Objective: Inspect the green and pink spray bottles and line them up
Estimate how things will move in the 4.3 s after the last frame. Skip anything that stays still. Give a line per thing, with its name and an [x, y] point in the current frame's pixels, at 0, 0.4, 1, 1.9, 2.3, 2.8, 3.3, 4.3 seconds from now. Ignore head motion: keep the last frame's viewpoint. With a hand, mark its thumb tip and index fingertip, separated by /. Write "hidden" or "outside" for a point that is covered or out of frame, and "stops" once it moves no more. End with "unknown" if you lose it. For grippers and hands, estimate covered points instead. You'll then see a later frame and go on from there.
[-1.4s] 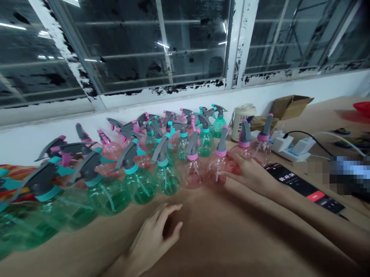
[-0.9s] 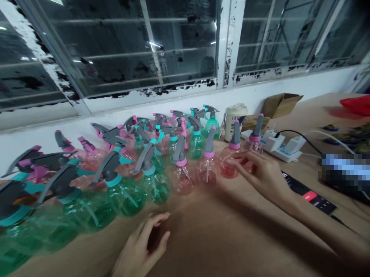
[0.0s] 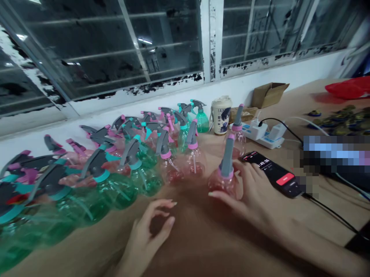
pink spray bottle with grey trigger: [224, 178] [159, 240] outside [114, 271] [115, 268] [109, 269] [113, 267] hidden
left hand: [168, 217]/[170, 205] [168, 226]/[164, 193] [111, 243]/[120, 249] unknown
right hand: [215, 193]/[226, 169] outside/[152, 231] [171, 255]/[159, 215] [174, 242]/[164, 211] [176, 239]/[167, 209] [178, 234]/[169, 209] stops

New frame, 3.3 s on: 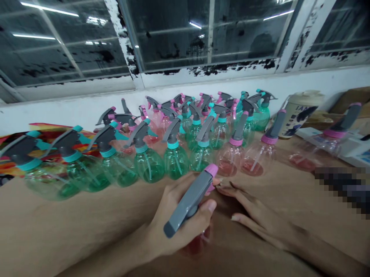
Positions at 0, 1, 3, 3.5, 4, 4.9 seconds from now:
pink spray bottle with grey trigger: [194, 219] hidden hidden [194, 214] [195, 218] [298, 204]
right hand: [232, 216]/[222, 191] [232, 215]/[221, 191] [232, 216]/[221, 189] [232, 216]/[222, 189] [227, 223]/[218, 188] [299, 234]/[289, 190]

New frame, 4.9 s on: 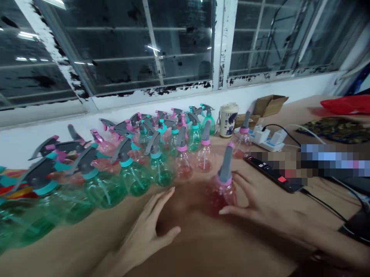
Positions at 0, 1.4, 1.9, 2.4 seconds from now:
pink spray bottle with grey trigger: [223, 189] [224, 143] stops
pink spray bottle with grey trigger: [243, 138] [241, 137] [243, 133] [217, 192]
right hand: [224, 211]/[219, 180] [246, 133]/[248, 132] [247, 125]/[247, 125] [217, 190]/[221, 182]

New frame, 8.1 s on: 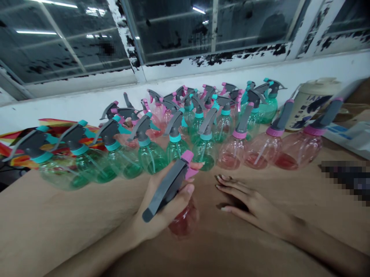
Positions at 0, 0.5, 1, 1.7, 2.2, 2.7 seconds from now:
left hand: [192, 183]/[195, 164] [196, 184]/[192, 185] [195, 185]/[198, 163] [194, 187]/[197, 174] [197, 184]/[201, 176] [199, 190]/[199, 167]

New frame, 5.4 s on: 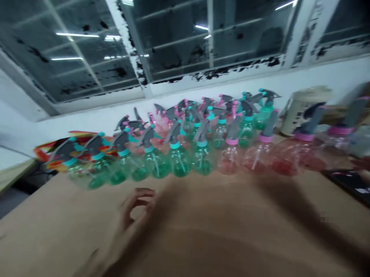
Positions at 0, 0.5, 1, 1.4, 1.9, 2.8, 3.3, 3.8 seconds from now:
green spray bottle with grey trigger: [81, 169] [81, 169] [67, 182] [78, 212] [226, 213] [240, 201] [219, 195] [217, 192]
left hand: [151, 203]/[153, 196] [67, 181]/[62, 177] [81, 178]/[72, 176] [91, 211]/[76, 209] [241, 236]/[216, 197] [269, 201]/[261, 162] [226, 180]/[227, 179] [224, 182]/[228, 180]

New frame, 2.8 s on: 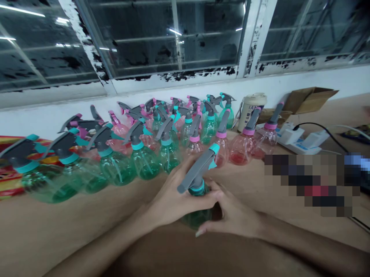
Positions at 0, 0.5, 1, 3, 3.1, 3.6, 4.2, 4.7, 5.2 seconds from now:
green spray bottle with grey trigger: [198, 196] [176, 194] [175, 192] [175, 191] [175, 191] [175, 192] [174, 191] [175, 191] hidden
left hand: [218, 192]/[213, 157] [184, 178]/[185, 177] [183, 180]/[187, 177] [186, 177]/[189, 174] [187, 177]/[190, 174] [187, 178]/[189, 176] [189, 175]/[191, 174] [186, 178]/[190, 175] unknown
right hand: [201, 238]/[194, 184] [193, 234]/[183, 185] [195, 229]/[185, 191] [200, 221]/[189, 192] stops

